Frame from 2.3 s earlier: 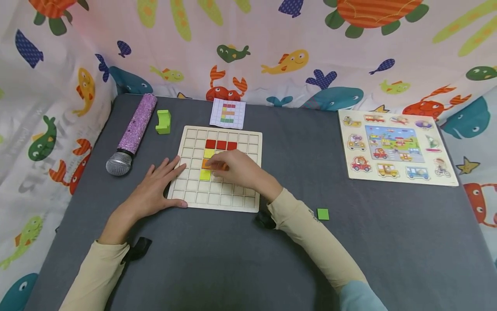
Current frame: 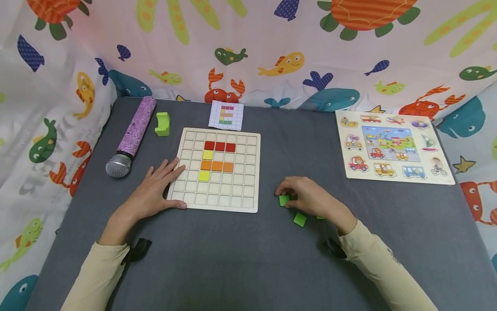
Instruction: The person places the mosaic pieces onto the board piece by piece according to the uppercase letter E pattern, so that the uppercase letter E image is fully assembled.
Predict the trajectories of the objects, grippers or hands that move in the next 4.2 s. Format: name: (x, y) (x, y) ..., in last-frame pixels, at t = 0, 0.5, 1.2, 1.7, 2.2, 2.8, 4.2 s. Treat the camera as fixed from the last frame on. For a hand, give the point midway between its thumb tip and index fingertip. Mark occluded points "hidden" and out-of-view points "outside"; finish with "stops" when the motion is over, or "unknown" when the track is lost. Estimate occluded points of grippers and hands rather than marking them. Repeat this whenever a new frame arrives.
green square mosaic tile: (284, 200) (269, 191) (214, 182) (203, 185) stops
green square mosaic tile: (320, 218) (320, 218) (320, 218) (320, 218) (320, 218) hidden (321, 207)
right hand: (281, 201) (268, 189) (213, 179) (201, 181) (201, 184) (243, 180) (315, 203)

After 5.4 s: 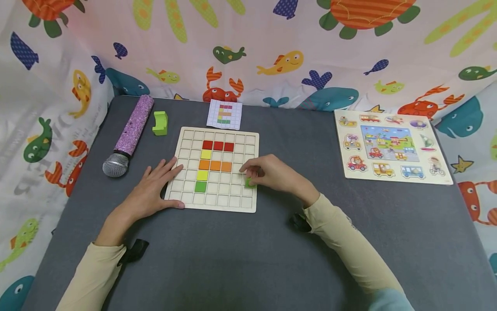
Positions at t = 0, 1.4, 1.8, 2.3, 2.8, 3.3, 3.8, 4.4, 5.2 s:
green square mosaic tile: (249, 183) (212, 188) stops
green square mosaic tile: (298, 219) (298, 219) (298, 219) (298, 219) (299, 219) (295, 213) (287, 190) (254, 185) hidden
right hand: (246, 178) (208, 184) (211, 184) (257, 188) (293, 213) (291, 212) (284, 190) (253, 182) unknown

